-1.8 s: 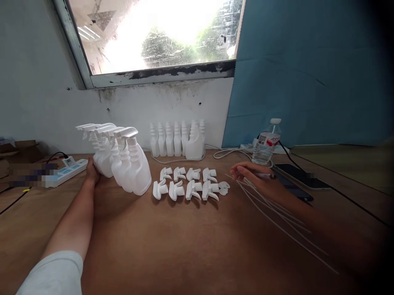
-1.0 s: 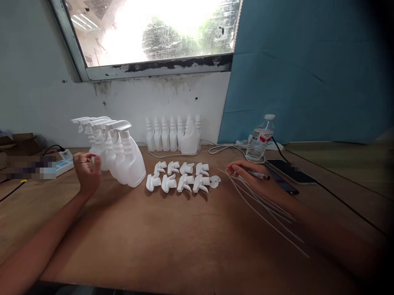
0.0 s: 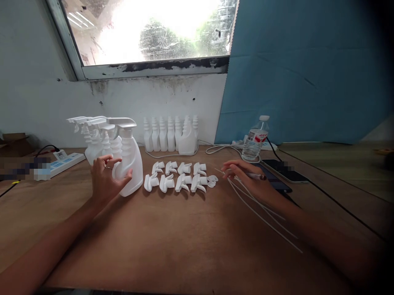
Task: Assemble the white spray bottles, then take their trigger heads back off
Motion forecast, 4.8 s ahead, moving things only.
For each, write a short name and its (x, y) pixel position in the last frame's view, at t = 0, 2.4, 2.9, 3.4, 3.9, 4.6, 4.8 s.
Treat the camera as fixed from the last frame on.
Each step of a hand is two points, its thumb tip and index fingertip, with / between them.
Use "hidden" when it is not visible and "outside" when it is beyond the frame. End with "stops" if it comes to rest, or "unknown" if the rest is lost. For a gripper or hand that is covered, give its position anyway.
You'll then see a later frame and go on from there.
clear-handled screwdriver: (254, 175) (338, 75) (344, 87) (236, 170) (228, 181) (245, 178) (228, 200)
white plastic bottle: (130, 166) (170, 140) stops
white trigger spray head: (125, 124) outside (291, 72) (204, 178) (197, 198) (186, 198) (187, 199)
thin translucent dip tube: hidden (293, 125) (285, 140) hidden hidden hidden hidden
left hand: (129, 170)/(121, 162) (162, 139)/(161, 138) (162, 137)/(160, 137) (199, 162)/(204, 167) (200, 192)/(197, 190) (190, 183)/(187, 189) (191, 184)/(187, 188)
right hand: (232, 166)/(225, 167) outside/(369, 87) (307, 69)/(299, 91) (211, 172)/(216, 184) (206, 188)/(210, 195) (222, 168)/(224, 173) (205, 196)/(209, 197)

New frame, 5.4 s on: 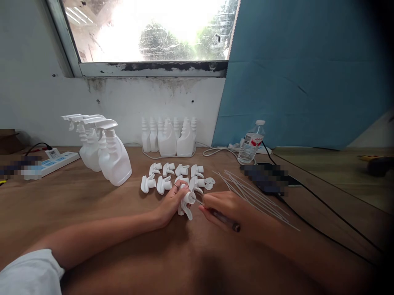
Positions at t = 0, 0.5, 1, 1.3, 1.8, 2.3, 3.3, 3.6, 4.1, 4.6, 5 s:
clear-handled screwdriver: (220, 216) (222, 204) (224, 224) (223, 234) (223, 243) hidden hidden (236, 222) (232, 217) (221, 237) (224, 236)
white trigger spray head: (187, 200) (182, 202) (181, 203) (182, 203) (183, 205) (185, 206) (181, 204) (184, 204) stops
left hand: (189, 186)/(187, 190) (189, 185)/(185, 194) (189, 187)/(186, 194) (189, 188)/(186, 195) (191, 189)/(189, 196) (194, 193)/(191, 201) (192, 190)/(189, 198) (192, 189)/(190, 197) (193, 193)/(190, 199) stops
right hand: (205, 209)/(216, 218) (201, 202)/(210, 208) (200, 213)/(189, 209) (197, 234)/(194, 220) (198, 241)/(204, 227) (199, 237)/(209, 232) (198, 234)/(202, 225) (215, 226)/(202, 212) (215, 230)/(205, 219) (198, 228)/(191, 215) (199, 227)/(194, 218)

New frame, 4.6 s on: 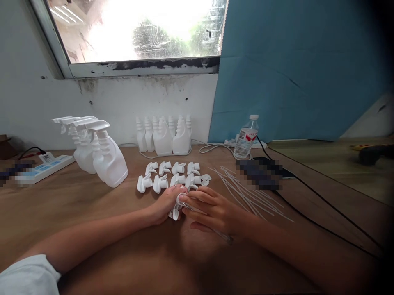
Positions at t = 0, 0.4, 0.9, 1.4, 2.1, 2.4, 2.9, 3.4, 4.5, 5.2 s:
clear-handled screwdriver: (215, 231) (218, 230) (221, 229) (224, 228) (218, 220) (218, 186) (216, 184) (217, 182) (202, 150) (280, 93)
white trigger spray head: (179, 203) (180, 204) (180, 203) (181, 202) (183, 205) (183, 200) (146, 155) (139, 170) hidden hidden
white plastic bottle: (113, 162) (113, 162) (113, 162) (113, 162) (113, 162) (113, 162) (113, 162) (113, 162) (121, 160) (190, 140)
white trigger spray head: (99, 126) (99, 126) (99, 126) (99, 126) (99, 126) (99, 126) (99, 126) (99, 126) (120, 107) (245, 73)
small white gasket: hidden hidden hidden hidden (195, 198) (209, 173) hidden hidden hidden hidden
left hand: (187, 186)/(185, 194) (190, 188)/(185, 195) (187, 186)/(183, 193) (188, 185)/(184, 192) (186, 187)/(186, 195) (185, 195)/(188, 188) (148, 154)/(147, 152) (151, 155)/(148, 154) (111, 104)/(104, 91) (192, 149)/(187, 133)
right hand: (193, 224)/(187, 212) (194, 223)/(189, 214) (192, 219)/(188, 211) (202, 210)/(193, 204) (203, 199)/(199, 201) (214, 175)/(211, 176) (217, 177)/(211, 178) (218, 175)/(214, 177) (184, 155)/(179, 148) (230, 90)/(237, 84)

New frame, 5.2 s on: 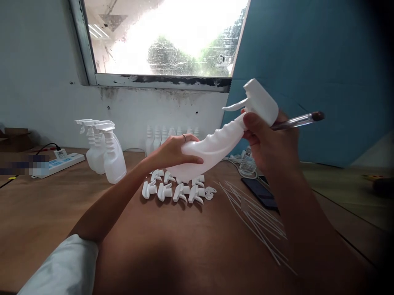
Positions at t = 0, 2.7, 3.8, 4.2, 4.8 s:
clear-handled screwdriver: (289, 124) hidden (214, 233) (235, 182) (229, 215)
white plastic bottle: (203, 154) (155, 147) stops
white trigger spray head: (257, 102) hidden (189, 211) (183, 211) (178, 212)
left hand: (203, 162)/(198, 146) (151, 150)/(151, 142) (198, 206)/(196, 207) (186, 196)/(188, 204) (186, 195)/(182, 205)

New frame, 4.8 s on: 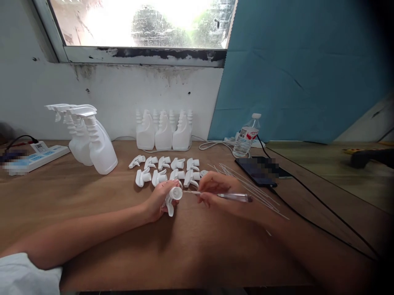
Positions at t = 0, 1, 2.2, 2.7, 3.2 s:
clear-handled screwdriver: (225, 196) (213, 205) hidden (224, 189) (225, 174)
white trigger spray head: (173, 197) (172, 199) (175, 201) (166, 190) (127, 173)
left hand: (181, 180)/(177, 190) (182, 183)/(178, 192) (183, 183)/(179, 193) (169, 179)/(172, 184) (130, 164)/(129, 164)
right hand: (201, 194)/(201, 192) (192, 202)/(195, 208) (190, 218)/(183, 210) (208, 177)/(199, 176) (209, 170)/(205, 174)

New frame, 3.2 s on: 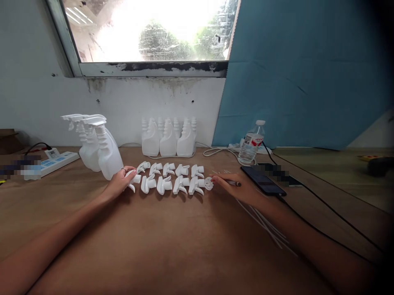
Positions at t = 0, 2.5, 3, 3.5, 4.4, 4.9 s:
clear-handled screwdriver: (230, 182) (227, 184) (232, 181) (245, 175) hidden hidden
white plastic bottle: (110, 157) (109, 156) (114, 154) (188, 187) (217, 210) (225, 222)
white trigger spray head: (97, 121) (95, 121) (125, 122) (235, 149) (259, 141) (322, 122)
left hand: (136, 171)/(135, 171) (116, 164)/(99, 160) (112, 168)/(102, 159) (172, 207)/(175, 188) (194, 208)/(202, 199) (195, 223)/(197, 233)
right hand: (214, 178)/(210, 182) (214, 178)/(213, 187) (215, 174)/(208, 174) (220, 175)/(217, 165) (257, 162)/(242, 156) unknown

